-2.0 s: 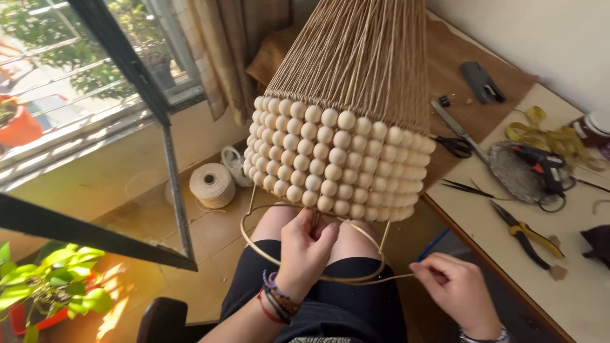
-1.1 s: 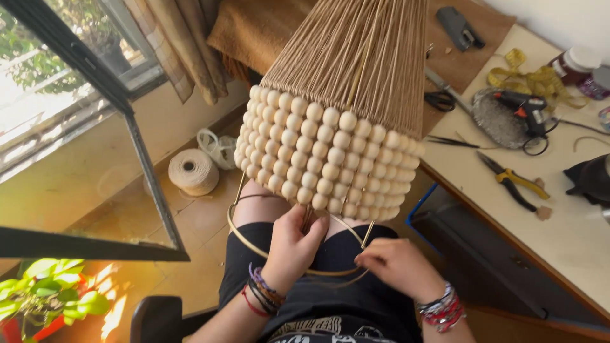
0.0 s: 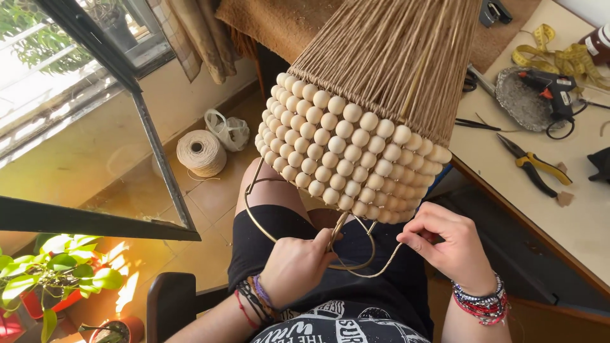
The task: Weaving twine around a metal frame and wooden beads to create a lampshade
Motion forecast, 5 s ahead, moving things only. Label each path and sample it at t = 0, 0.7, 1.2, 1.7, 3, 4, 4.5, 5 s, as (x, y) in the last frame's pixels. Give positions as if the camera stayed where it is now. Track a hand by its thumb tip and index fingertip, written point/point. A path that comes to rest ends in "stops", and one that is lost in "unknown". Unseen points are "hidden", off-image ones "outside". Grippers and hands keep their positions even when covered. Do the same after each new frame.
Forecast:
beaded twine lampshade on metal frame: (365, 116) (352, 104) stops
long loose strand of twine: (376, 273) (371, 277) (386, 258) (528, 342) outside (595, 262) (596, 258) (596, 324)
left hand: (335, 255)/(332, 238) (336, 260)/(332, 239) (397, 279)/(398, 223) (465, 255)/(494, 199) (594, 298)/(572, 286) (531, 204)/(506, 224) (568, 241)/(539, 245) outside
right hand: (399, 237)/(408, 242) (401, 242)/(409, 247) (406, 233)/(411, 236) (536, 280)/(522, 283) (565, 300)/(580, 285) outside outside (545, 300)/(535, 306)

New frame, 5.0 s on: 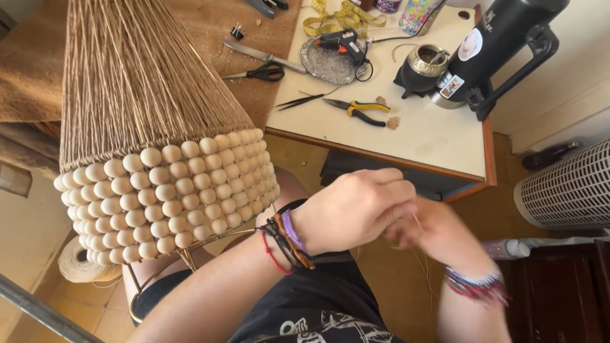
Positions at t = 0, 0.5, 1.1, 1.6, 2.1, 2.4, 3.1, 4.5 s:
beaded twine lampshade on metal frame: (160, 148) (160, 148) (154, 158) (126, 119) (50, 35) (5, 11) (80, 100) (139, 145)
long loose strand of twine: (417, 224) (332, 236) (306, 213) (298, 197) (289, 144) (303, 146) (238, 132) (289, 179)
left hand: (413, 204)/(402, 209) (214, 285)/(181, 314) (219, 249)/(196, 276) (188, 238)/(156, 269) (129, 190)/(99, 208) (97, 179)/(63, 194) (154, 210)/(137, 226) (216, 242)/(201, 253)
right hand: (396, 220)/(394, 228) (371, 223)/(349, 228) (342, 197)/(335, 197) (337, 178)/(337, 191) (331, 130)/(334, 147) (383, 115)/(375, 112) (295, 117)/(296, 129) (346, 183)/(346, 186)

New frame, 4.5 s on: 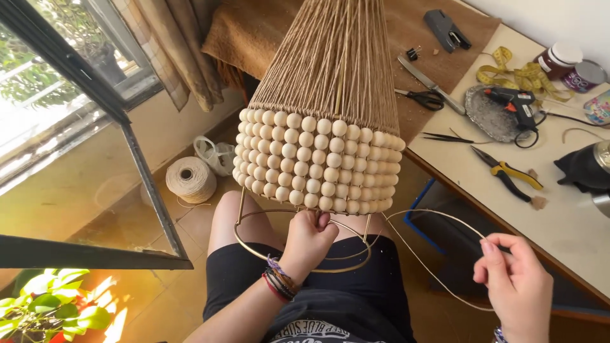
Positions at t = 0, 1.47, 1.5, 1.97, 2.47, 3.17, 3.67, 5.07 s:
long loose strand of twine: (429, 212) (451, 276) (449, 271) (464, 272) (478, 253) (461, 267) (467, 259) (504, 266)
left hand: (329, 229)/(316, 232) (442, 280)/(430, 283) (446, 283)/(433, 287) (453, 276)/(448, 267) (447, 258)/(453, 243) (441, 260)/(439, 231) (440, 258)/(431, 253) (481, 253)/(456, 263)
right hand: (488, 244)/(483, 247) (459, 280)/(452, 255) (463, 281)/(450, 264) (480, 276)/(474, 265) (522, 259)/(516, 258) (498, 278)/(488, 275) (517, 274)/(503, 271) (543, 293)/(530, 280)

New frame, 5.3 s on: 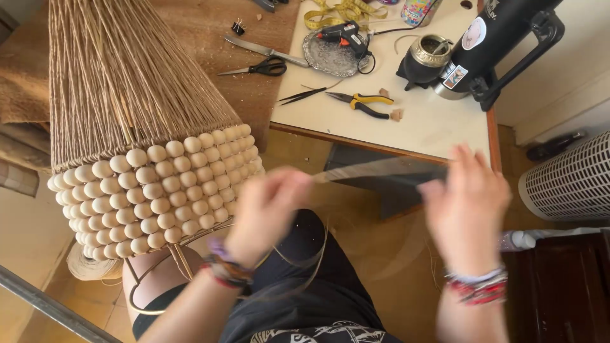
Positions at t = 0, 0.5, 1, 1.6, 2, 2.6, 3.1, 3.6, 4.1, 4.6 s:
beaded twine lampshade on metal frame: (145, 151) (145, 151) (145, 151) (145, 151) (145, 151) (145, 151) (145, 151) (145, 151) (125, 154) (82, 173)
long loose strand of twine: (372, 169) (369, 211) (357, 195) (344, 162) (327, 166) (309, 223) (289, 200) (252, 245) (234, 257) (200, 273)
left hand: (312, 180)/(310, 202) (361, 208)/(365, 214) (324, 200)/(328, 223) (291, 214)/(305, 228) (271, 200)/(285, 224) (297, 232)/(303, 247) (226, 243)/(247, 258) (223, 256)/(229, 271) (115, 182)/(124, 148) (90, 242)/(99, 252)
right hand: (423, 185)/(435, 165) (369, 222)/(366, 197) (400, 195)/(386, 179) (382, 198)/(389, 164) (376, 195)/(384, 164) (335, 219)/(320, 206) (347, 190)/(337, 185) (281, 235)/(254, 225) (246, 212)/(225, 201) (202, 231)/(197, 230)

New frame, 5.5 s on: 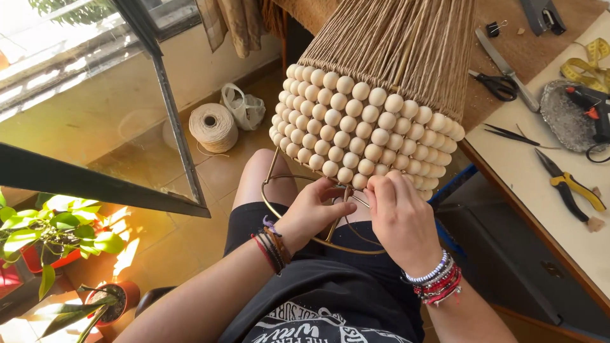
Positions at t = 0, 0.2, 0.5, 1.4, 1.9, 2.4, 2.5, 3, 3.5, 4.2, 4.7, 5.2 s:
beaded twine lampshade on metal frame: (376, 97) (376, 98) (378, 99) (396, 114) (396, 114) (396, 114) (396, 114) (396, 114) (396, 114) (392, 116) (383, 107) (385, 107)
long loose strand of twine: (358, 200) (359, 202) (355, 197) (344, 224) (402, 271) (362, 259) (391, 313) (380, 257) (378, 257) (286, 230) (284, 238) (288, 232)
left hand: (364, 207)/(353, 188) (357, 213)/(350, 197) (352, 202)/(355, 199) (328, 230)/(341, 214) (356, 271)/(340, 265) (401, 321)/(399, 313) (391, 299)/(391, 295) (346, 270)/(333, 271) (334, 260)/(314, 262) (250, 256)/(229, 263) (243, 245)/(238, 243) (250, 236)/(242, 247)
right hand: (367, 184)/(374, 188) (371, 201)/(369, 201) (362, 206)/(351, 202) (350, 249)/(343, 247) (459, 244)/(447, 243) (351, 231)/(345, 236) (353, 227)/(346, 231) (422, 258)/(414, 247) (426, 271)/(419, 272) (387, 293)/(375, 269) (397, 271)/(383, 252) (392, 263)/(382, 249)

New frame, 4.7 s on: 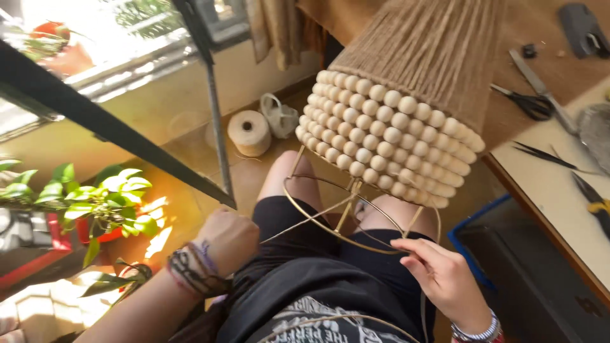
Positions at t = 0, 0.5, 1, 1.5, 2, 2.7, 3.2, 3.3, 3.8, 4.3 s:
long loose strand of twine: (300, 223) (304, 217) (335, 249) (321, 263) (324, 304) (328, 268) (307, 290) (321, 250) (309, 258) (309, 259)
left hand: (263, 227)/(259, 225) (269, 218)/(262, 226) (305, 266)/(303, 268) (348, 224)/(348, 234) (350, 222)/(348, 233) (304, 255)/(299, 265) (301, 242)/(299, 248) (337, 217)/(335, 224) (348, 212)/(345, 220) (348, 215)/(349, 222)
right hand: (404, 263)/(393, 247) (401, 257)/(393, 244) (381, 239)/(368, 231) (345, 270)/(345, 283) (315, 279)/(327, 284) (364, 211)/(349, 221) (341, 241)/(333, 249) (318, 268)/(321, 283) (317, 272)/(313, 288) (325, 266)/(319, 279)

